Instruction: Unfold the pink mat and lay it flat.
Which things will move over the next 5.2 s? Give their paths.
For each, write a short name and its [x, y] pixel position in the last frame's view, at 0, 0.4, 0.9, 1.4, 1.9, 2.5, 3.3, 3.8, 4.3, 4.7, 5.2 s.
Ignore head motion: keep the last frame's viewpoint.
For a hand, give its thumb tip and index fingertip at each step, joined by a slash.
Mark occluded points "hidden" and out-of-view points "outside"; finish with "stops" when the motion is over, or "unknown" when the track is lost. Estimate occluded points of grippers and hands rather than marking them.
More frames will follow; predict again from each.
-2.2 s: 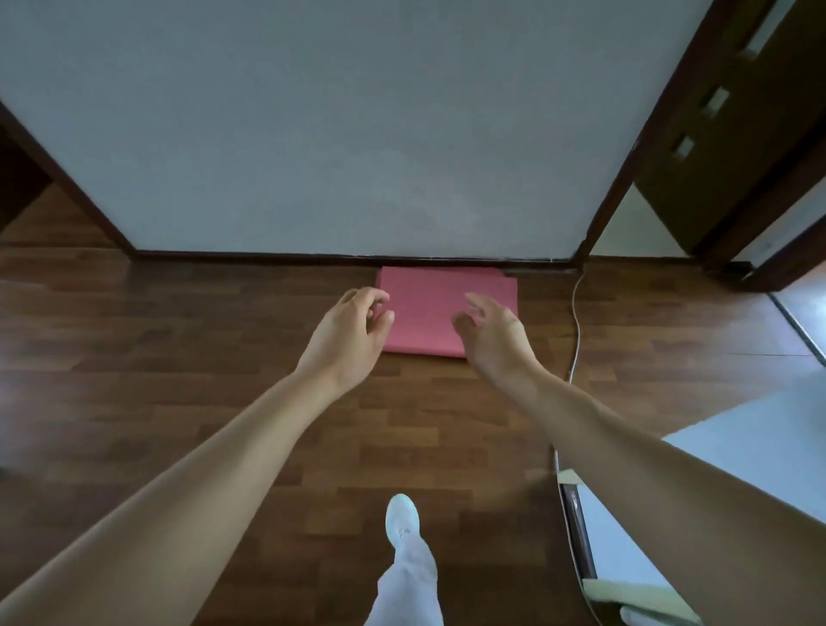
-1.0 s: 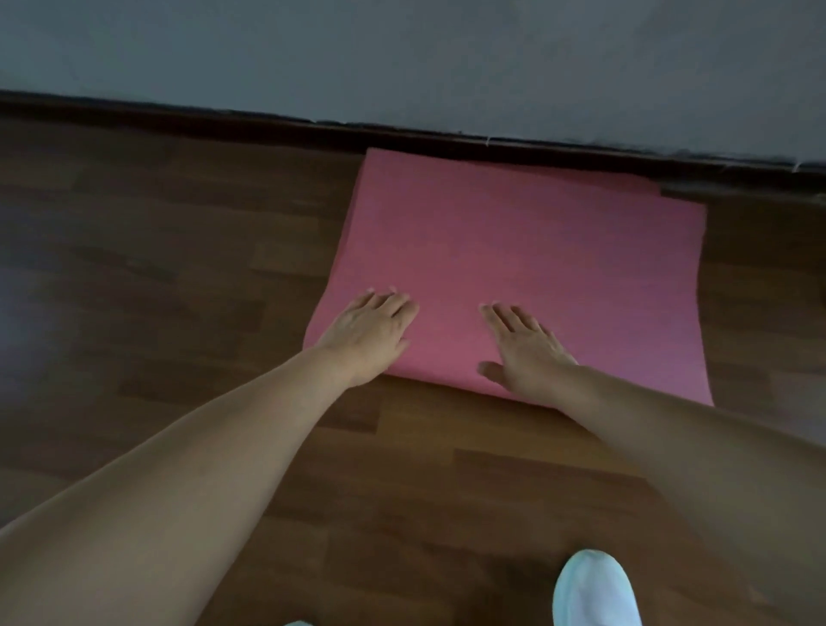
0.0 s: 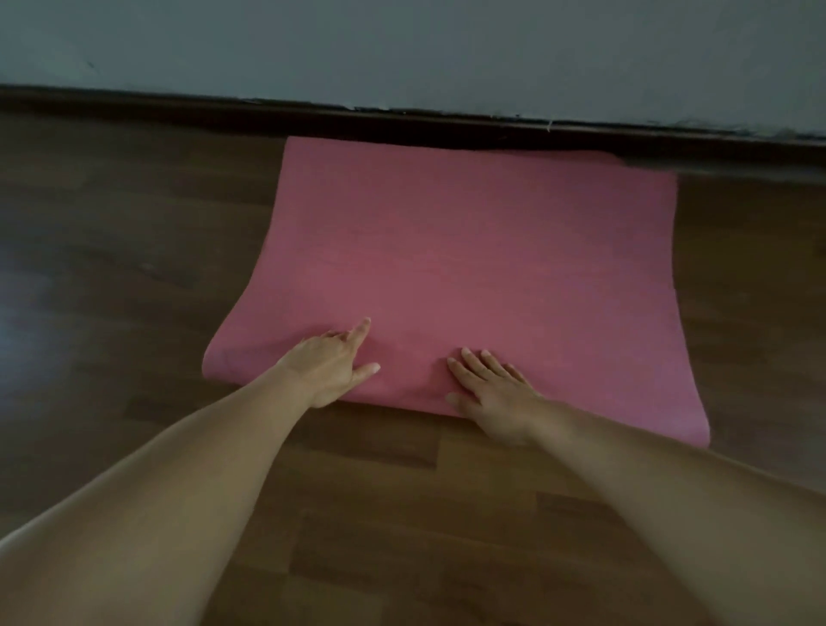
pink exercise mat: [465, 284] [348, 273] [294, 262] [289, 264] [289, 264] [301, 274] [302, 296] [231, 348] [186, 475] [240, 440] [240, 440]
left hand: [377, 364]/[366, 312] [268, 350]/[243, 306] [204, 318]/[187, 281] [262, 278]/[249, 250] [405, 215]/[387, 191] [448, 197]/[415, 173] [310, 281]/[217, 202] outside outside outside [165, 490]/[135, 453]
right hand: [446, 392]/[448, 353] [308, 375]/[317, 344] [277, 336]/[288, 305] [315, 292]/[328, 254] [412, 187]/[413, 160] [395, 147]/[413, 161] [153, 228]/[185, 218] outside outside outside [218, 395]/[224, 362]

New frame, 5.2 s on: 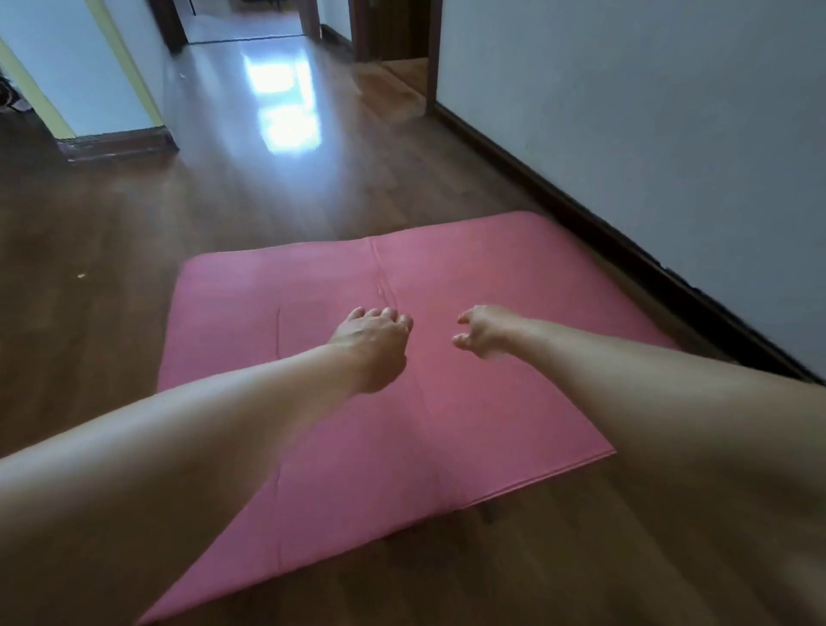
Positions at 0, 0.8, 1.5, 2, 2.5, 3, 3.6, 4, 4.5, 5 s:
pink exercise mat: [407, 381] [407, 381] [409, 341] [416, 323] [416, 316] [408, 312] [408, 319] [403, 326] [398, 319] [399, 319]
left hand: [403, 346]/[405, 320] [595, 443]/[595, 397] [574, 393]/[574, 350] [588, 375]/[621, 330] [582, 295]/[615, 248] [552, 281]/[573, 245] [537, 314]/[554, 285] [531, 347]/[564, 314] [550, 310]/[602, 280] [561, 299]/[582, 268]
right hand: [453, 335]/[464, 325] [658, 406]/[666, 406] [630, 356]/[645, 353] [669, 274]/[653, 279] [638, 219]/[619, 229] [609, 259]/[591, 274] [590, 258]/[582, 280] [585, 303]/[568, 288] [578, 316]/[564, 313] [559, 322]/[557, 305]

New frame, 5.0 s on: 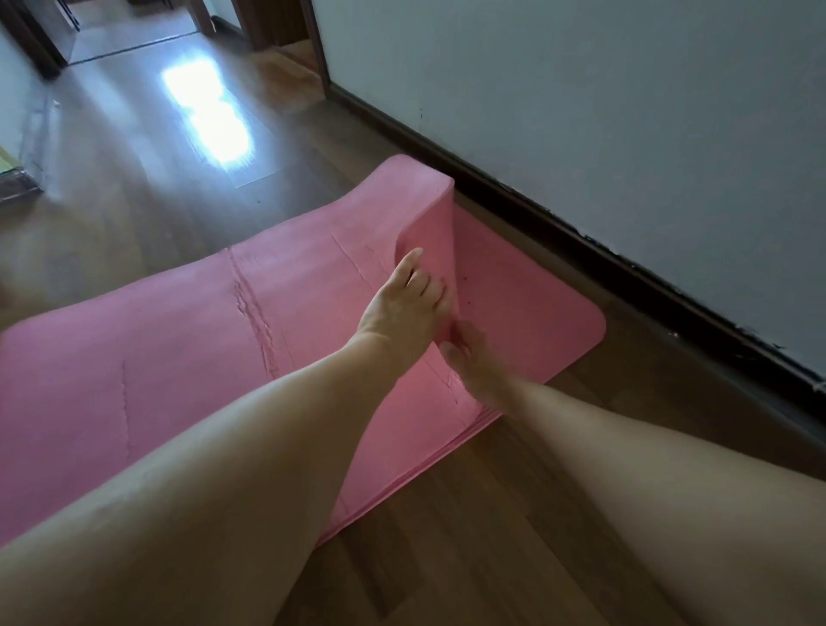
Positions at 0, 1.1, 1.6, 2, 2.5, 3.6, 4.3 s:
pink exercise mat: [268, 361] [262, 358] [257, 341] [256, 339] [234, 349] [104, 379] [135, 437]
left hand: [425, 317]/[448, 271] [415, 292]/[429, 279] [394, 260]/[434, 209] [399, 249]/[413, 247] [347, 267]/[357, 273] outside outside
right hand: [438, 340]/[443, 314] [420, 237]/[449, 253] [464, 291]/[444, 251] [446, 307]/[428, 282] [411, 312]/[388, 270] [21, 401]/[85, 351] [38, 509]/[79, 442]

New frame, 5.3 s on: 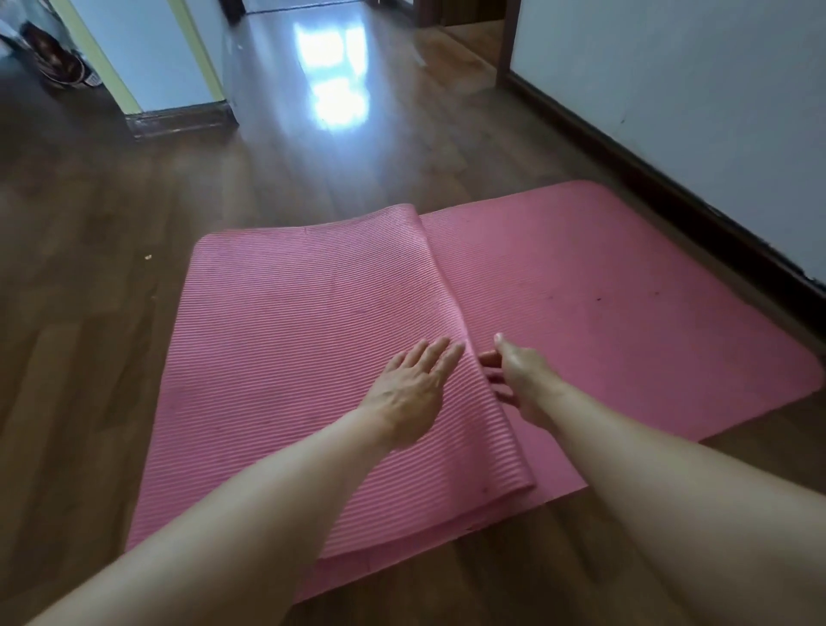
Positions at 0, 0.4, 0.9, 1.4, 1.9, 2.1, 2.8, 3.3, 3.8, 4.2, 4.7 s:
pink exercise mat: [458, 355] [432, 355] [384, 366] [330, 381] [243, 407] [205, 424] [228, 423] [228, 423] [184, 437] [137, 450] [174, 441]
left hand: [434, 380]/[460, 332] [381, 346]/[411, 313] [234, 371]/[269, 340] [149, 419]/[173, 391] outside outside [82, 491]/[89, 436] outside outside outside outside
right hand: [494, 336]/[471, 365] [417, 296]/[390, 340] [288, 338]/[295, 362] [223, 305]/[245, 298] [127, 411]/[162, 365] [74, 462]/[111, 407] [149, 497]/[167, 435] outside outside outside outside

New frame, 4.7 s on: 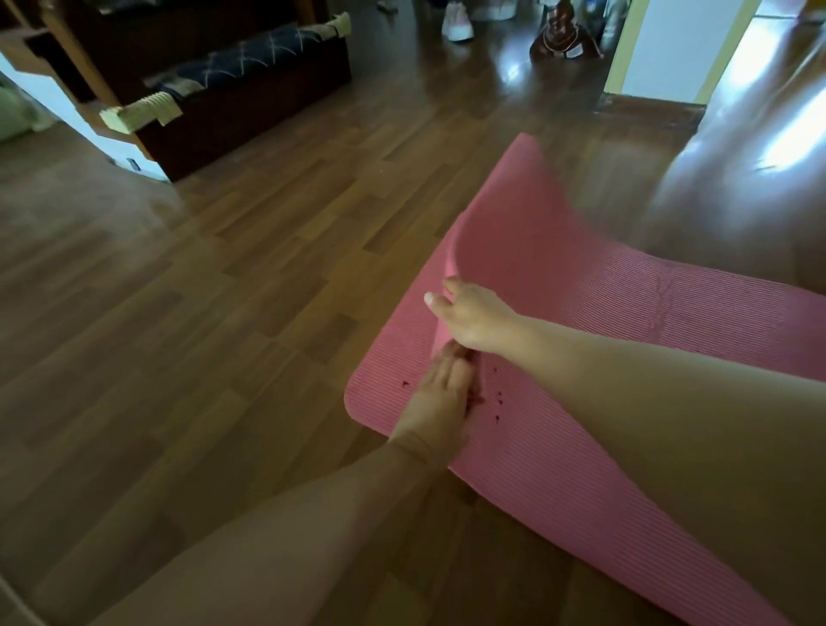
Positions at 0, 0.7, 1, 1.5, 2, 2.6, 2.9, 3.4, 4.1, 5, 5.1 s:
pink exercise mat: [632, 400] [635, 395] [637, 406] [631, 397] [608, 383] [601, 387] [614, 390] [628, 396] [638, 393] stops
left hand: [469, 397]/[476, 389] [463, 362]/[433, 319] [494, 364]/[483, 320] [508, 374]/[501, 336] [434, 355]/[425, 328] [427, 337]/[430, 304] [420, 352]/[419, 320] [454, 405]/[450, 354] [512, 421]/[510, 372] [672, 472]/[673, 410] [674, 467]/[675, 407]
right hand: [427, 293]/[444, 280] [526, 329]/[544, 273] [594, 345]/[571, 290] [545, 373]/[549, 336] [465, 341]/[466, 313] [470, 352]/[477, 317] [463, 363]/[474, 328] [497, 402]/[515, 364] [553, 434]/[573, 393] [723, 493]/[755, 462] [728, 488]/[758, 458]

